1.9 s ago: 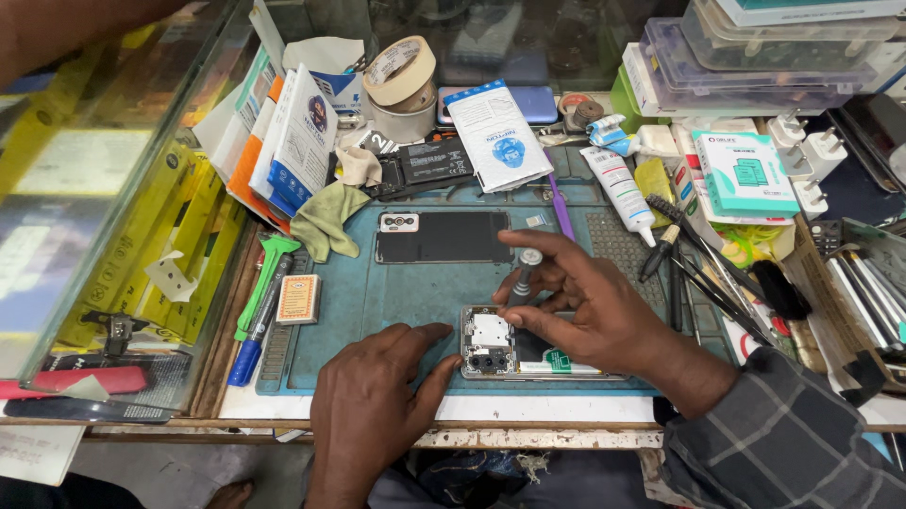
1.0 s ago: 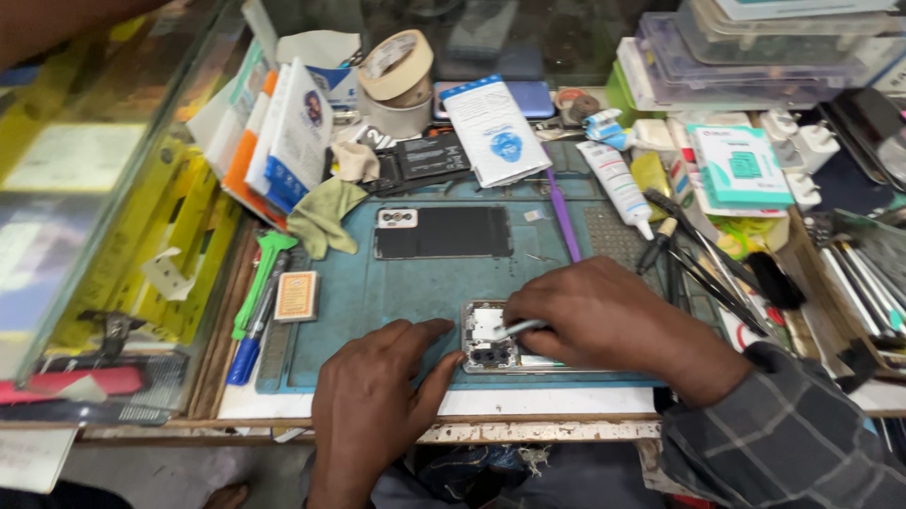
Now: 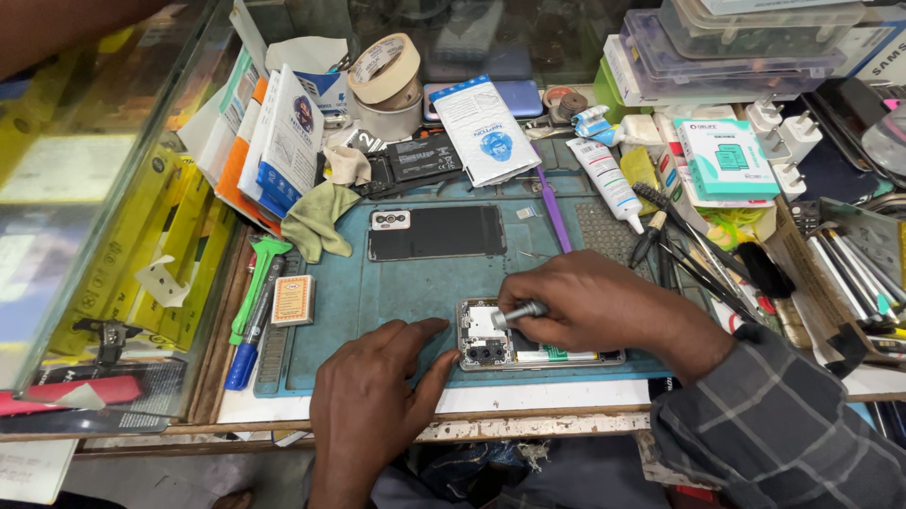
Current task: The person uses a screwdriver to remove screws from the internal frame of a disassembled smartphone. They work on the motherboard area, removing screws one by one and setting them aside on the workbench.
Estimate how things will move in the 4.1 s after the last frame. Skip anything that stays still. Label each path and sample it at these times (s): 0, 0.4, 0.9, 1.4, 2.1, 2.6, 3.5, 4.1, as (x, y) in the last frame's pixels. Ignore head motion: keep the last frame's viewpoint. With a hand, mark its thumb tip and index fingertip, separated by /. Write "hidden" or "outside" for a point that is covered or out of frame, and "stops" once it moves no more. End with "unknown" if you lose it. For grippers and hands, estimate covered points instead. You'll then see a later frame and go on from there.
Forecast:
gray precision screwdriver: (520, 312) (510, 321) (500, 331) (529, 276) (524, 276) (528, 274) (558, 240) (626, 179)
left hand: (453, 357)/(440, 326) (453, 356)/(440, 329) (454, 356)/(442, 330) (454, 358)/(440, 332) (454, 357)/(439, 328) (454, 358)/(441, 328) (500, 324)/(491, 310) (498, 264)/(495, 258)
right hand: (521, 327)/(515, 314) (521, 340)/(512, 319) (516, 348)/(508, 316) (522, 300)/(526, 282) (522, 305)/(513, 276) (522, 305)/(516, 276) (542, 276)/(542, 245) (600, 209)/(612, 182)

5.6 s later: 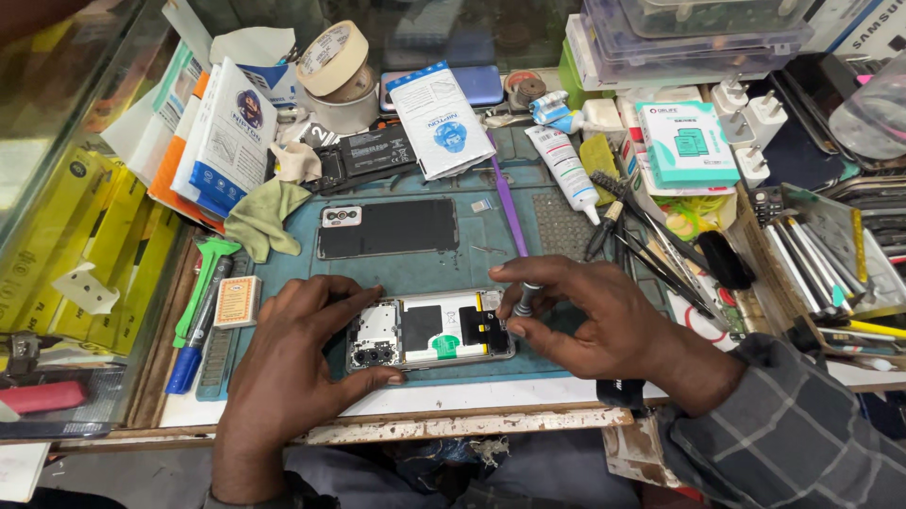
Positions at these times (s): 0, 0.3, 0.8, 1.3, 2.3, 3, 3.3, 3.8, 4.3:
gray precision screwdriver: (525, 301) (526, 304) (525, 315) (526, 311) (527, 308) (524, 317) (530, 325) (529, 303) (529, 312)
left hand: (399, 385)/(374, 291) (398, 385)/(374, 293) (399, 380)/(373, 291) (399, 385)/(372, 295) (399, 388)/(373, 302) (214, 405)/(163, 426) (234, 409)/(192, 416) (246, 418)/(209, 418) (235, 431)/(202, 422)
right hand: (514, 331)/(496, 271) (512, 335)/(499, 280) (523, 343)/(495, 310) (557, 310)/(490, 289) (542, 325)/(493, 282) (510, 343)/(486, 273) (531, 319)/(490, 263) (528, 316)/(486, 249) (545, 314)/(492, 268)

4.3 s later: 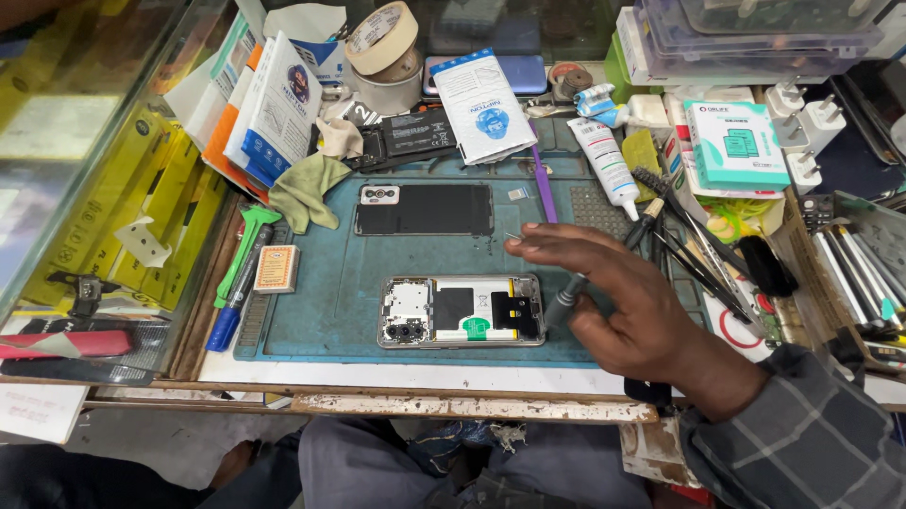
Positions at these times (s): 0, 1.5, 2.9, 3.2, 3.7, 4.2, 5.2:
gray precision screwdriver: (565, 300) (561, 209) (584, 223) (579, 254) (551, 298) (551, 298) (541, 299)
left hand: (261, 395)/(230, 383) (491, 284)/(474, 264) (284, 266)/(173, 208) (440, 345)/(400, 256) (443, 359)/(407, 265) stops
right hand: (579, 304)/(532, 252) (536, 239)/(544, 156) (559, 254)/(577, 157) (555, 284)/(562, 201) (529, 335)/(519, 258) (529, 335)/(520, 261) (558, 307)/(509, 266)

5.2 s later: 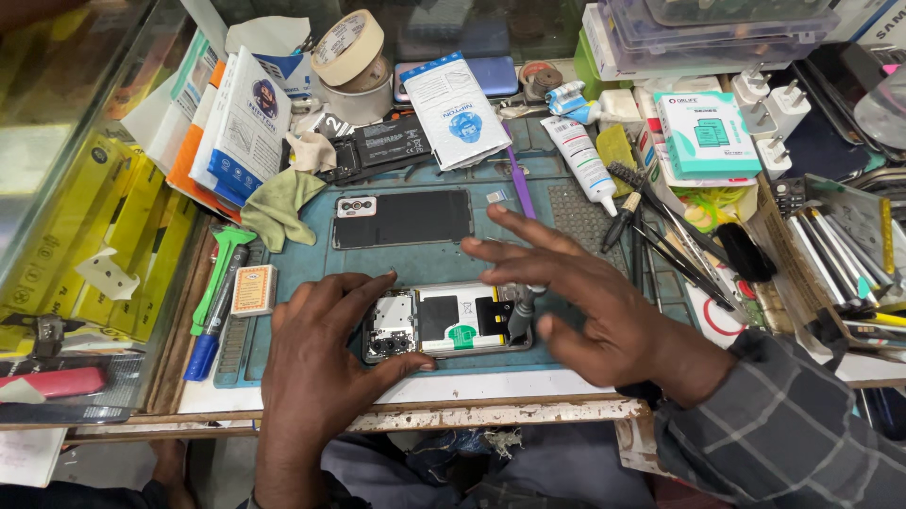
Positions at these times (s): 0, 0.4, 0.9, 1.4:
right hand: (541, 315)/(488, 279) (555, 304)/(491, 268) (553, 305)/(490, 273) (549, 299)/(487, 260)

